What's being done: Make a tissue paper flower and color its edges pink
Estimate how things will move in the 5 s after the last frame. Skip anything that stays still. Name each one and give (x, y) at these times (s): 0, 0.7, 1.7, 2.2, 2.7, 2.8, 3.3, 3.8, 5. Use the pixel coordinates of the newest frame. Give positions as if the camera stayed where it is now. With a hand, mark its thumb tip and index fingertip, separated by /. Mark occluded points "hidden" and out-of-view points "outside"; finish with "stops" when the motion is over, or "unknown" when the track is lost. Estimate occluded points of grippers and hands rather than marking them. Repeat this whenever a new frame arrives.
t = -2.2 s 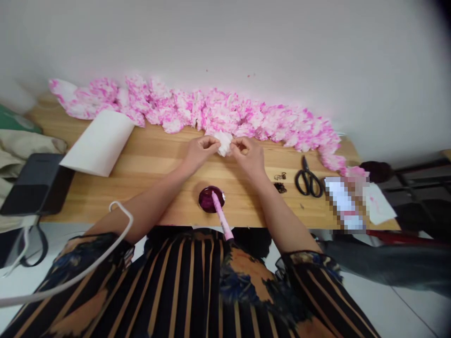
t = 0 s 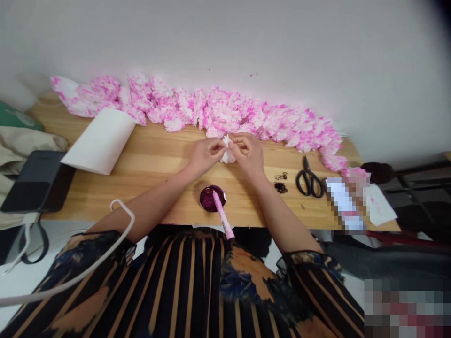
white tissue paper flower: (227, 149) (221, 140) (223, 142) (222, 141) (224, 143) (225, 144) (244, 129) (231, 139) (221, 138)
left hand: (225, 149)/(225, 151) (215, 135)/(212, 138) (224, 143)/(220, 127) (218, 146)/(219, 125) (220, 146)/(220, 128) (223, 147)/(223, 128) (220, 135)/(217, 124) (220, 131)/(215, 135) (219, 145)/(218, 124)
right hand: (230, 143)/(230, 144) (227, 144)/(231, 152) (227, 146)/(229, 149) (231, 144)/(229, 146) (228, 145)/(228, 151) (227, 146)/(230, 150) (254, 129)/(243, 135) (234, 143)/(232, 143) (236, 138)/(232, 137)

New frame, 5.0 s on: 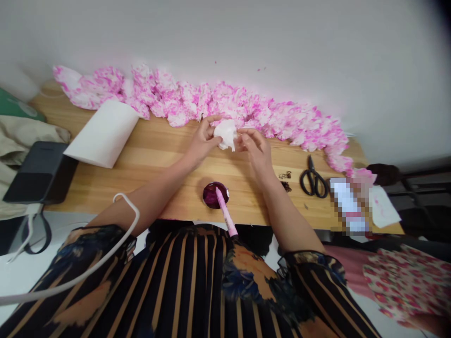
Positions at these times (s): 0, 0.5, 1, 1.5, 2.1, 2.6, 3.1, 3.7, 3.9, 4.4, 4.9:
white tissue paper flower: (225, 134) (234, 145) (236, 144) (232, 145) (229, 148) (238, 139) (238, 139) (239, 137) (239, 137) (243, 135) (238, 138)
left hand: (223, 141)/(223, 120) (233, 150)/(232, 126) (232, 138)/(226, 137) (228, 138)/(221, 142) (231, 141)/(224, 142) (225, 127)/(219, 137) (230, 137)/(224, 144) (232, 144)/(224, 145) (231, 146)/(226, 146) (227, 130)/(220, 138) (229, 143)/(220, 149)
right hand: (242, 134)/(237, 133) (233, 145)/(231, 137) (230, 146)/(234, 134) (229, 148)/(232, 131) (226, 153)/(226, 132) (234, 142)/(241, 121) (237, 138)/(238, 123) (238, 137)/(242, 122) (241, 135)/(240, 123) (244, 132)/(246, 121) (234, 139)/(243, 122)

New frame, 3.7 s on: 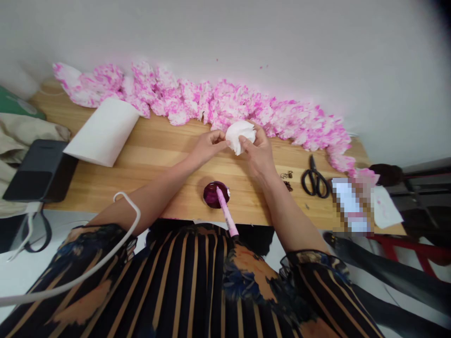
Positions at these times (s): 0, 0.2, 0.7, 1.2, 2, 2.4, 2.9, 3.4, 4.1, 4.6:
white tissue paper flower: (240, 136) (241, 135) (244, 134) (239, 137) (243, 134) (244, 133) (243, 133) (241, 135) (234, 142) (232, 147)
left hand: (233, 143)/(225, 144) (232, 145)/(227, 145) (228, 129)/(221, 137) (230, 142)/(221, 148) (229, 129)/(225, 146) (231, 146)/(228, 144) (232, 145)/(225, 146) (226, 129)/(221, 131) (227, 133)/(221, 138) (231, 138)/(226, 137)
right hand: (240, 136)/(244, 120) (242, 134)/(241, 122) (246, 131)/(248, 120) (236, 138)/(245, 121) (244, 134)/(251, 116) (245, 133)/(253, 115) (240, 135)/(251, 116) (241, 135)/(247, 118) (232, 142)/(239, 121) (227, 147)/(234, 124)

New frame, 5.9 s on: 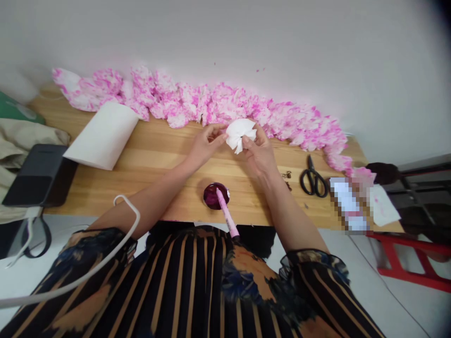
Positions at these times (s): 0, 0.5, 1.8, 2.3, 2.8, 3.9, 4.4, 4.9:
white tissue paper flower: (240, 133) (239, 133) (231, 140) (232, 145) (230, 143) stops
left hand: (229, 135)/(227, 130) (231, 146)/(225, 146) (233, 140)/(229, 139) (233, 145)/(229, 140) (233, 145)/(229, 144) (229, 135)/(225, 138) (228, 144)/(226, 141) (231, 145)/(228, 145)
right hand: (243, 136)/(246, 119) (241, 136)/(245, 117) (238, 140)/(234, 131) (232, 143)/(232, 139) (232, 142)/(232, 139) (233, 140)/(232, 144) (224, 144)/(227, 135) (232, 142)/(231, 137)

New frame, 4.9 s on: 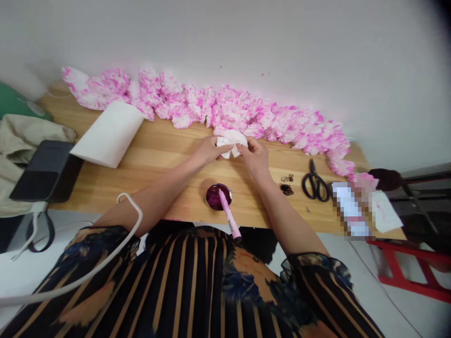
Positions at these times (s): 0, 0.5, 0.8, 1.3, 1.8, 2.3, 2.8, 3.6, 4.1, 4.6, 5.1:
white tissue paper flower: (231, 143) (226, 147) (226, 138) (222, 134) (225, 137) (227, 141) (225, 143) (231, 144) (230, 140) (233, 140) (229, 141)
left hand: (234, 146)/(231, 147) (229, 148)/(227, 147) (231, 139)/(226, 139) (228, 134)/(223, 134) (230, 138)/(226, 136) (232, 142)/(228, 138) (230, 145)/(228, 140) (228, 144)/(225, 146) (228, 140)/(226, 142) (233, 145)/(229, 143) (230, 144)/(229, 142)
right hand: (236, 143)/(234, 139) (233, 148)/(226, 146) (249, 135)/(241, 128) (234, 145)/(233, 152) (232, 148)/(231, 149) (232, 148)/(231, 144) (234, 148)/(229, 146) (234, 149)/(230, 139) (234, 148)/(233, 131) (240, 143)/(237, 143) (236, 145)/(232, 144)

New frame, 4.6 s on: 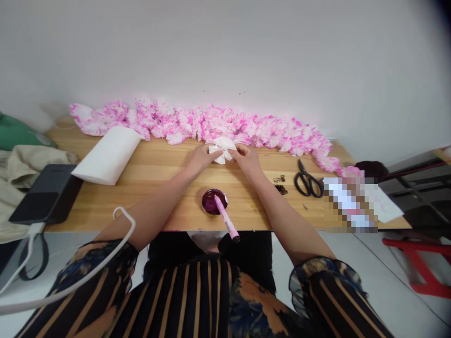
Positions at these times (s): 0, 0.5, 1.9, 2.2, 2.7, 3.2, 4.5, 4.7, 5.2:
white tissue paper flower: (223, 149) (219, 150) (217, 148) (217, 151) (216, 154) (221, 161) stops
left hand: (224, 153)/(220, 153) (221, 153)/(219, 151) (221, 148)/(218, 150) (222, 152)/(218, 153) (221, 157)/(217, 156) (222, 162)/(222, 161) (219, 159)/(218, 157) stops
right hand: (229, 150)/(227, 151) (226, 153)/(222, 153) (226, 148)/(223, 145) (223, 151)/(221, 148) (219, 154)/(221, 154) (223, 151)/(221, 153) (220, 163)/(219, 153) (220, 164)/(219, 153) (218, 162)/(224, 160)

